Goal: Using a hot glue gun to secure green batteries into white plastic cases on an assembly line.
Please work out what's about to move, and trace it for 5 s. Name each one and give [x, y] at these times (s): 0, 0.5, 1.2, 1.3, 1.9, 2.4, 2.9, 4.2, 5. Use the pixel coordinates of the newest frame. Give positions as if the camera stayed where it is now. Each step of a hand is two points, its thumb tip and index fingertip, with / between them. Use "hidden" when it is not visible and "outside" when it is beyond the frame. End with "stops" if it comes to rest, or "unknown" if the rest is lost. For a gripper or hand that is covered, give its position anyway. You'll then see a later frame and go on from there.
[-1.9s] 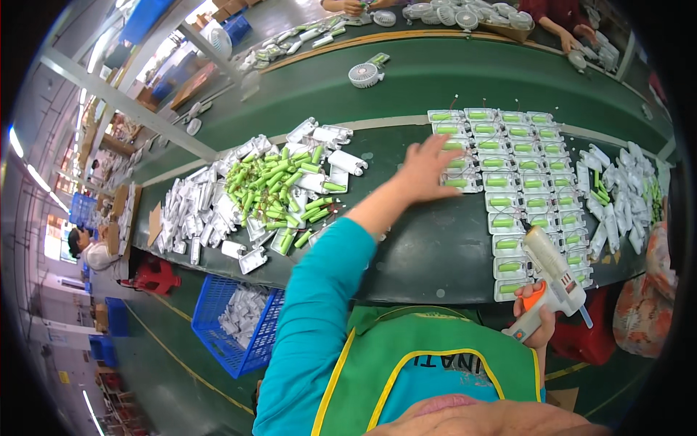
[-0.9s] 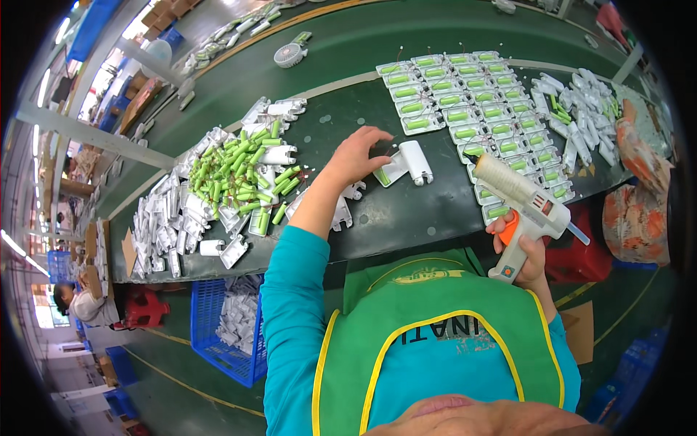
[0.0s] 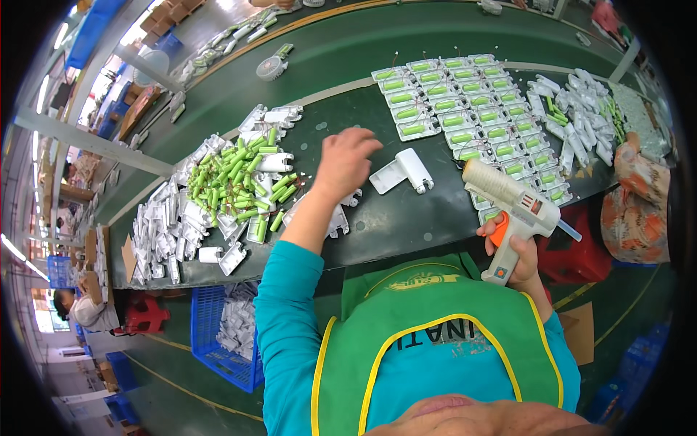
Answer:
hot glue gun with orange trigger: [516, 203] [515, 199] [512, 194] [513, 193] [524, 196] [517, 192] [519, 206] [531, 202] [530, 203]
white plastic case: [414, 170] [417, 164] [389, 174] [405, 173] [427, 147] stops
white plastic case: [388, 177] [388, 177] [398, 197] [412, 198] [436, 164] [431, 166] stops
white plastic case: [351, 197] [351, 197] [351, 197] [351, 197] [351, 197] [341, 200] [383, 176] [347, 159] [347, 159]
white plastic case: [339, 221] [339, 221] [339, 221] [339, 221] [339, 221] [334, 223] [394, 191] [433, 198] [448, 188]
white plastic case: [315, 232] [315, 232] [315, 232] [315, 232] [315, 232] [314, 241] [368, 214] [438, 215] [451, 211]
green battery with wire: [361, 172] [336, 158] stops
left hand: [362, 162]/[378, 146] [401, 162]/[411, 154] [390, 198]/[385, 187] [404, 196]/[402, 188] [425, 163]/[422, 155] [334, 216]/[350, 186] [381, 182]/[384, 169] [426, 207]/[426, 188] [439, 206]/[442, 195]

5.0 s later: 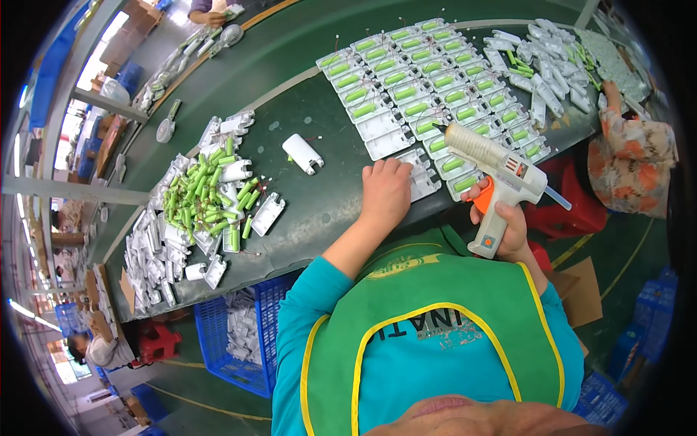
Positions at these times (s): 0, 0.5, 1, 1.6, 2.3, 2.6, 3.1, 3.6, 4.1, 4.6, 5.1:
hot glue gun with orange trigger: [501, 165] [484, 164] [435, 111] [425, 110] [435, 106] [437, 107] [438, 109] [444, 109] [441, 108] stops
white plastic case: [303, 154] [303, 154] [302, 141] [307, 140] [352, 194] [378, 219] [428, 203] stops
green battery with wire: [282, 157] [282, 157] [282, 157] [282, 157] [282, 157] [282, 157] [282, 157] [282, 157] [294, 154] [372, 125] [375, 123]
left hand: [407, 183]/[409, 172] [398, 179]/[400, 163] [303, 164]/[315, 142] [305, 150]/[310, 133] [351, 210]/[344, 197] [367, 239]/[366, 233] [418, 225]/[422, 217] [392, 215]/[391, 201] [302, 159]/[304, 153] [378, 133]/[376, 127] [375, 130]/[373, 127]
right hand: [501, 204]/[482, 182] [489, 197]/[471, 172] [443, 134]/[435, 136] [429, 135]/[428, 137] [441, 130]/[436, 131] [446, 131]/[436, 131] [447, 134]/[437, 133] [454, 134]/[441, 130] [452, 134]/[440, 130] [448, 134]/[442, 133] [445, 135]/[438, 136]

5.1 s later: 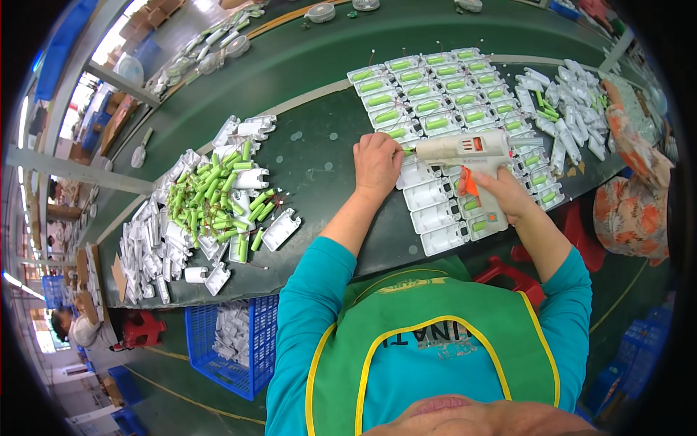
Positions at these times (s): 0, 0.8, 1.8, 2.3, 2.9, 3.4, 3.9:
hot glue gun with orange trigger: [468, 149] [468, 156] [497, 155] [500, 162] [497, 156] [488, 156] [477, 174]
green battery with wire: hidden hidden hidden hidden [375, 207] [365, 203] [359, 200]
green battery with wire: hidden hidden hidden [328, 170] [309, 168] stops
left hand: [400, 156]/[399, 153] [401, 156]/[398, 151] [285, 192]/[278, 186] [320, 174]/[317, 162] [375, 215]/[374, 204] [369, 210]/[362, 200] [357, 208]/[351, 205]
right hand: [473, 175]/[464, 173] [469, 183]/[465, 180] [510, 178]/[491, 170] [510, 186]/[492, 176] [513, 182]/[490, 175] [509, 182]/[485, 179] [490, 205]/[477, 192]

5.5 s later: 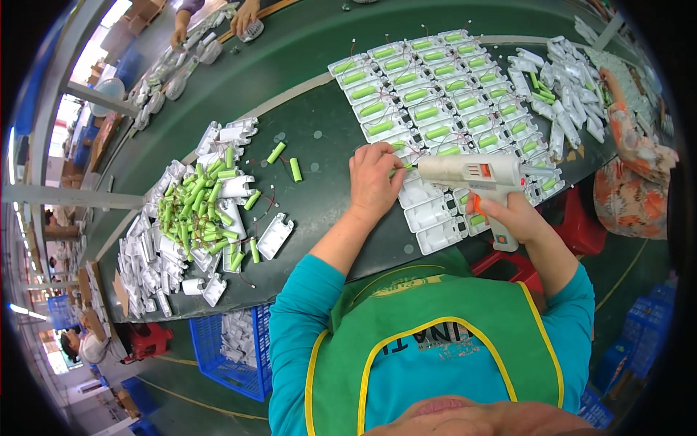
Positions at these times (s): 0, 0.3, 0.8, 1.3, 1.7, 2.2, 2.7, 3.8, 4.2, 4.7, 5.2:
hot glue gun with orange trigger: [477, 174] [473, 167] [476, 171] [481, 185] [474, 195] [480, 195] [488, 195] [496, 198] [495, 208] [486, 219] [497, 221]
green battery with wire: [295, 169] [295, 169] [295, 169] [300, 165] [348, 196] [409, 194] [417, 190] stops
green battery with wire: [276, 153] [276, 153] [276, 153] [276, 153] [276, 153] [276, 153] [276, 153] [283, 152] [317, 153] [324, 205] [423, 215]
left hand: [401, 173]/[398, 168] [402, 172]/[397, 167] [396, 172]/[392, 162] [304, 168]/[293, 169] [352, 204]/[345, 193] [408, 201]/[407, 190] [415, 197]/[412, 190] [279, 163]/[275, 149] [315, 162]/[310, 156] [328, 209]/[327, 199] [423, 219]/[423, 208]
right hand: [481, 205]/[472, 194] [475, 197]/[466, 189] [478, 205]/[471, 192] [492, 219]/[476, 200] [480, 225]/[470, 212] [483, 229]/[478, 213] [494, 230]/[483, 206] [503, 230]/[488, 208] [502, 242]/[489, 220] [487, 253]/[481, 238] [500, 254]/[489, 231]

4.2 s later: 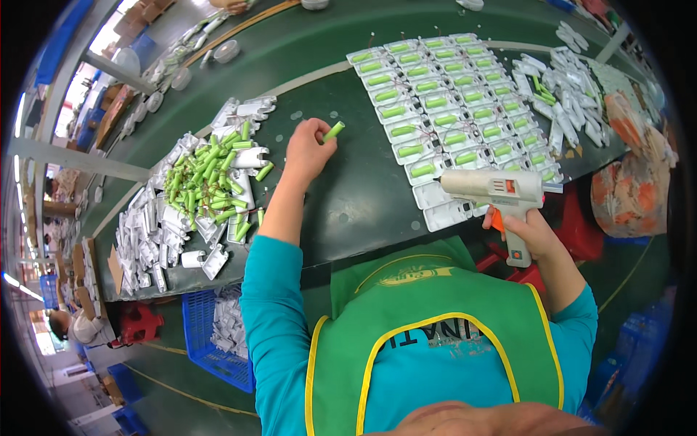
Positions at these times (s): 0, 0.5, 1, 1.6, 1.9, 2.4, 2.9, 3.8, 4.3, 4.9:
hot glue gun with orange trigger: [499, 189] [490, 201] [500, 203] [498, 199] [499, 206] [522, 192] [504, 227] [508, 226] [512, 229] [510, 232]
green battery with wire: [333, 132] [336, 182] [431, 195] stops
green battery with wire: [260, 217] [260, 217] [260, 217] [260, 217] [260, 217] [263, 214] [265, 212] [444, 218] [445, 212] [446, 211]
left hand: [330, 142]/[326, 136] [339, 187]/[339, 177] [430, 201]/[431, 189] [429, 196]/[427, 191] [428, 195]/[426, 188] [296, 215]/[287, 207] [266, 219]/[260, 210] [437, 225]/[441, 214] [440, 218]/[437, 213] [442, 217]/[437, 211]
right hand: [506, 219]/[492, 201] [491, 232]/[485, 219] [503, 233]/[493, 213] [497, 228]/[491, 216] [498, 234]/[493, 224] [533, 231]/[506, 204] [510, 256]/[495, 239] [508, 259]/[499, 241] [514, 259]/[501, 245] [509, 258]/[501, 250]

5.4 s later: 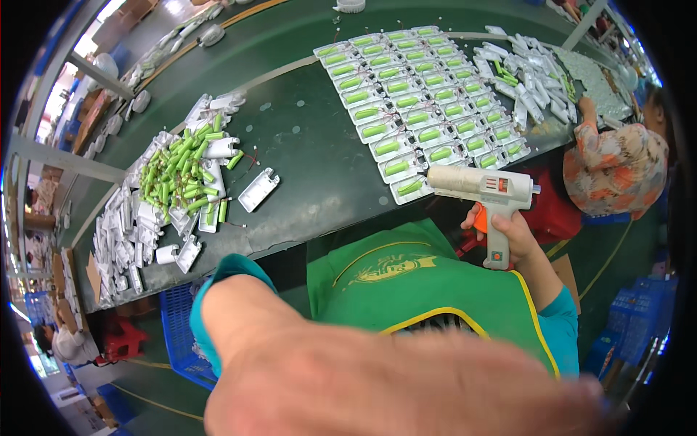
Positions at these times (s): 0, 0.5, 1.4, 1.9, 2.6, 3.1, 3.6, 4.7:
hot glue gun with orange trigger: [487, 189] [479, 189] [476, 168] [474, 143] [465, 131] [468, 132] stops
white plastic case: [229, 102] [229, 102] [229, 102] [229, 102] [276, 105] [301, 110] [321, 130] [337, 130]
white plastic case: hidden hidden hidden hidden [226, 102] [250, 102] stops
white plastic case: [259, 190] [259, 190] [259, 190] [259, 190] [259, 190] [259, 190] [259, 190] [319, 144]
green battery with wire: hidden hidden hidden hidden [266, 126] hidden hidden [315, 177]
left hand: outside/[470, 402] outside unknown
right hand: [497, 217]/[475, 207] [486, 223]/[467, 207] [482, 207]/[461, 185] [479, 180]/[459, 163] [472, 163]/[452, 153] [472, 166]/[453, 153] [466, 171]/[446, 156] [471, 169]/[452, 157]

